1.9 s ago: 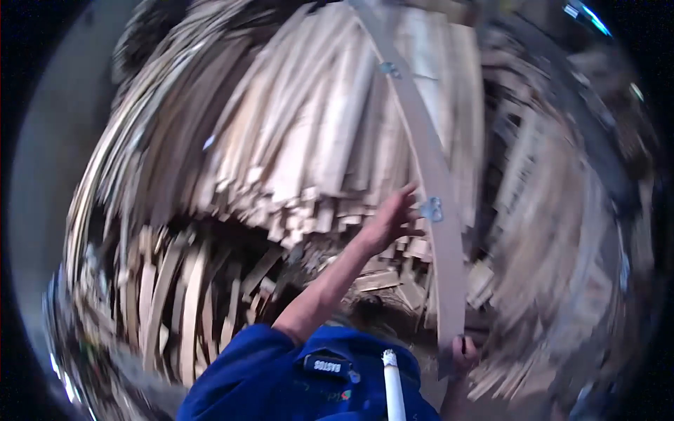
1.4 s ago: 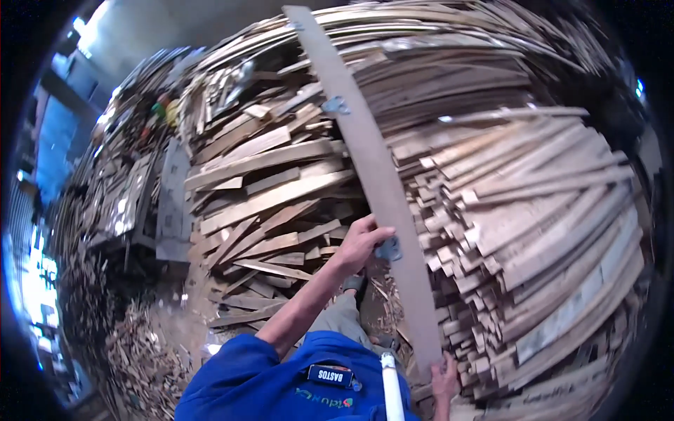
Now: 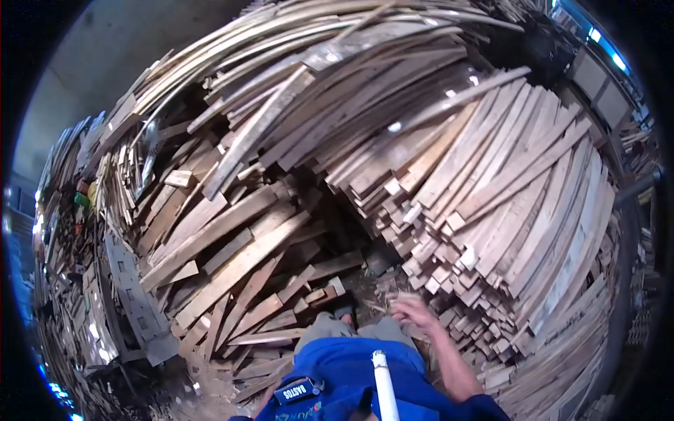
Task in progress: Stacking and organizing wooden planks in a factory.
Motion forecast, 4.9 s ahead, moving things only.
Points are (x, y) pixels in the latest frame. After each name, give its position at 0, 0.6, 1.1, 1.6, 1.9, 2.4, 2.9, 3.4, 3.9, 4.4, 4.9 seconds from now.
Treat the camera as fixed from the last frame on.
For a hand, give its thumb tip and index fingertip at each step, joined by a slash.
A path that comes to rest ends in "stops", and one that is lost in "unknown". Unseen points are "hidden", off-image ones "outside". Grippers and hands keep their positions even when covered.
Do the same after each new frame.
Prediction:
wide weathered plank: (353, 44) (353, 44) (353, 44) (379, 33) (378, 35) (435, 67) (485, 179) (490, 239) (568, 260) (569, 269) (580, 245)
left hand: (285, 357)/(283, 362) (344, 300)/(341, 297) (370, 179)/(365, 168) (336, 74)/(336, 51) (327, 62)/(333, 46) (392, 123)/(385, 101) (459, 305)/(445, 273) (455, 231)/(451, 243) (538, 299)/(530, 299) (517, 243)/(509, 229) (481, 235)/(466, 222)
right hand: (396, 303)/(392, 302) (514, 307)/(510, 300) (542, 241)/(549, 236) (523, 225)/(539, 223) (523, 226)/(540, 222) (528, 220)/(540, 218) (455, 263)/(435, 262) (497, 289)/(494, 295) (523, 351)/(522, 349) (549, 311)/(556, 314) (511, 267)/(530, 271)

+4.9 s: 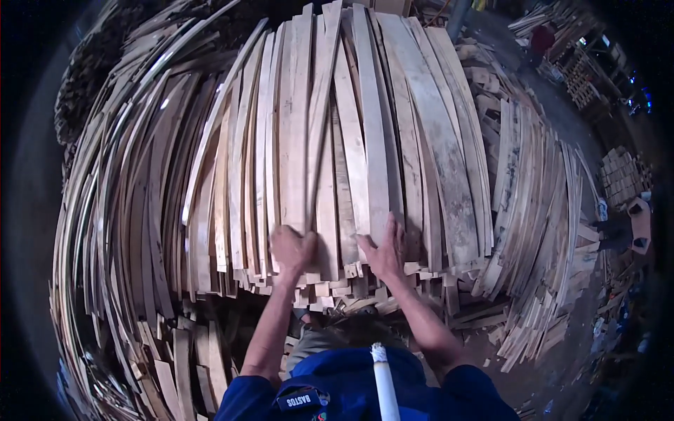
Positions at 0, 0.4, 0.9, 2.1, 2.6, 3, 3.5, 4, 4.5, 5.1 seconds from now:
pair of narrow pale slats: (311, 121) (323, 129) (313, 132) stops
thick pale plank: (375, 132) (385, 121) hidden (370, 102) (370, 102) hidden hidden hidden hidden hidden
thin light slat: (214, 116) (214, 116) (209, 145) hidden hidden hidden hidden hidden hidden hidden
dark stained slat: hidden hidden hidden hidden hidden hidden hidden (94, 227) (88, 225) (164, 206)
left hand: (312, 236)/(291, 236) (336, 238)/(313, 238) (203, 207)/(191, 207) (256, 231)/(237, 214) (245, 281)/(228, 273) (235, 341)/(240, 341) (167, 290)/(163, 290) (114, 286)/(101, 274) (89, 295)/(80, 282) (156, 284)/(175, 288)
right hand: (365, 237)/(394, 214) (389, 224)/(406, 205) (371, 171)/(397, 146) (336, 153)/(365, 132) (337, 152)/(364, 128) (346, 143)/(370, 119) (360, 144)/(382, 124) (359, 146)/(377, 126) (356, 148)/(373, 127) (353, 150)/(371, 129)

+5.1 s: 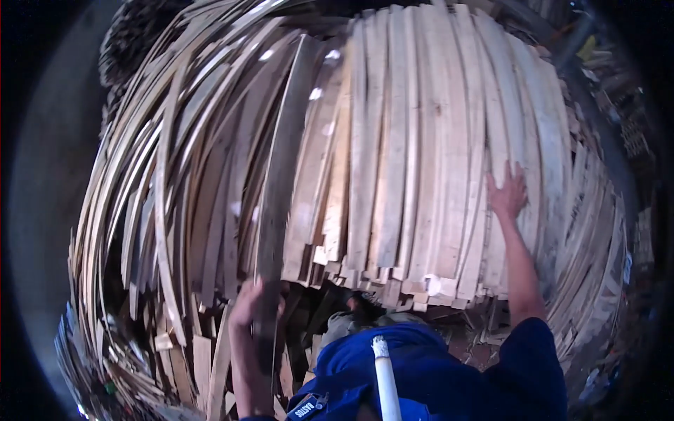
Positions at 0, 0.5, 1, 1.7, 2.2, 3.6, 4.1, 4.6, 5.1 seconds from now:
dark stained slat: (278, 184) (382, 164) (382, 127) stops
long tan slat: (163, 174) (163, 174) (162, 208) (303, 151) (392, 140) stops
bunch of pale slats: hidden hidden hidden hidden hidden (164, 187) (202, 176) (202, 178) (317, 247)
left hand: (259, 283)/(279, 286) (392, 134)/(370, 110) (176, 217)/(158, 220) (279, 199)/(295, 202) (376, 101)/(360, 90) (153, 237)/(149, 217) (202, 255)/(189, 235) (208, 263)/(195, 245) (312, 399)/(290, 378)

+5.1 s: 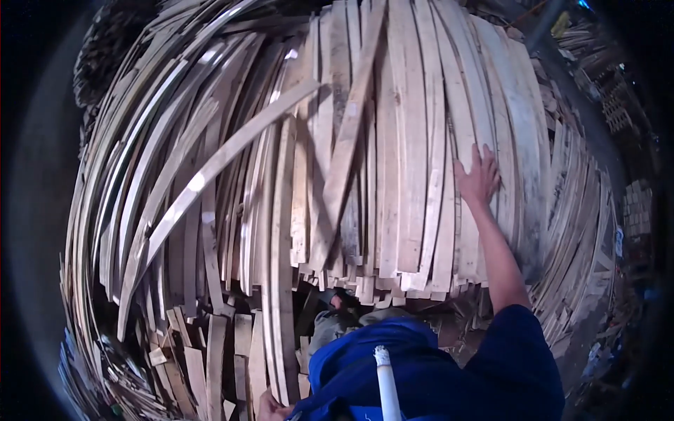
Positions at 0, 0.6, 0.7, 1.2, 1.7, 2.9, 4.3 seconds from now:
bunch of pale slats: (276, 253) (319, 132) (355, 107) (358, 135) (365, 150) (365, 150) hidden
flat pale plank: (200, 179) (200, 179) (200, 179) (200, 179) (200, 179) (224, 195) (366, 125)
gray-green stained plank: (158, 200) (158, 200) (158, 200) (158, 200) (158, 200) hidden (346, 133)
left hand: (291, 403)/(270, 383) (309, 247)/(297, 219) (358, 180)/(331, 153) (337, 208)/(315, 205) (316, 218)/(291, 199) (210, 289)/(206, 266) (343, 165)/(338, 174)

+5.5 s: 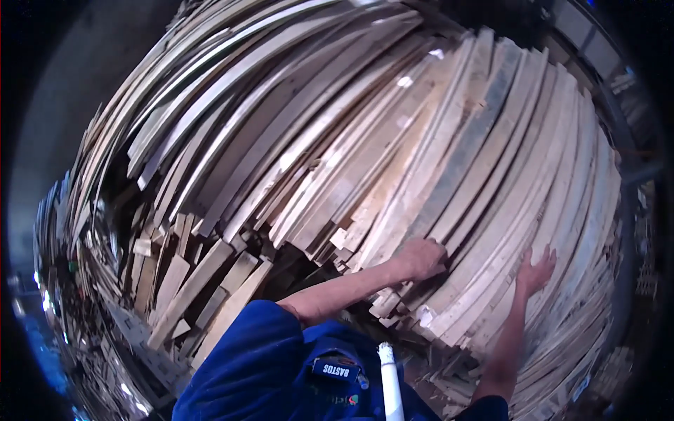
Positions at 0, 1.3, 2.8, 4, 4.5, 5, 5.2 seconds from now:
bunch of narrow brown slats: hidden (223, 126) (341, 174) (322, 191) (331, 166) (334, 142) (333, 154)
pair of pale flat planks: (216, 89) (216, 89) (294, 64) (345, 116) (359, 171) (501, 221) (528, 216)
left hand: (442, 267)/(435, 257) (203, 175)/(196, 153) (243, 85)/(235, 83) (272, 207)/(265, 198) (325, 232)/(324, 221) (330, 240)/(309, 222) (325, 266)/(304, 251)
right hand: (531, 250)/(550, 245) (534, 252)/(552, 248) (311, 268)/(307, 272) (311, 256)/(294, 262) (328, 256)/(331, 253) (488, 217)/(491, 221) (499, 233)/(532, 228)

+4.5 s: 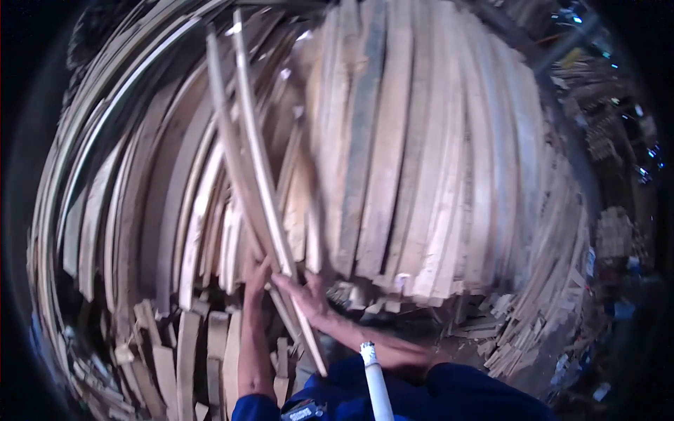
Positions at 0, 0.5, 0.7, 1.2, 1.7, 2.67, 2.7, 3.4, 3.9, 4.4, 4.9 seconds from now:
bunch of narrow brown slats: (242, 189) (237, 165) (242, 178) (266, 239) (266, 231) (236, 243) (237, 242) (285, 217) (253, 179) (253, 179) (220, 204)
pair of pale flat planks: (263, 179) (429, 155) (454, 140) (451, 131) (451, 131) (451, 131) (451, 131) (451, 131) (451, 131) (451, 131) hidden
left hand: (268, 256)/(263, 246) (277, 261)/(250, 254) (287, 288)/(260, 284) (291, 297)/(289, 291) (294, 301)/(301, 298) (307, 393)/(287, 373) (309, 392)/(287, 375) (321, 374)/(287, 370) (193, 197)/(159, 185) (194, 299)/(210, 302) (207, 281)/(214, 270)
right hand: (278, 277)/(281, 273) (414, 158)/(420, 162) (435, 170)/(465, 149) (433, 176)/(460, 151) (436, 176)/(461, 152) (277, 283)/(252, 303) (276, 284)/(250, 305) (297, 272)/(267, 291) (323, 90)/(326, 87) (458, 144)/(468, 131) (463, 145)/(473, 135)

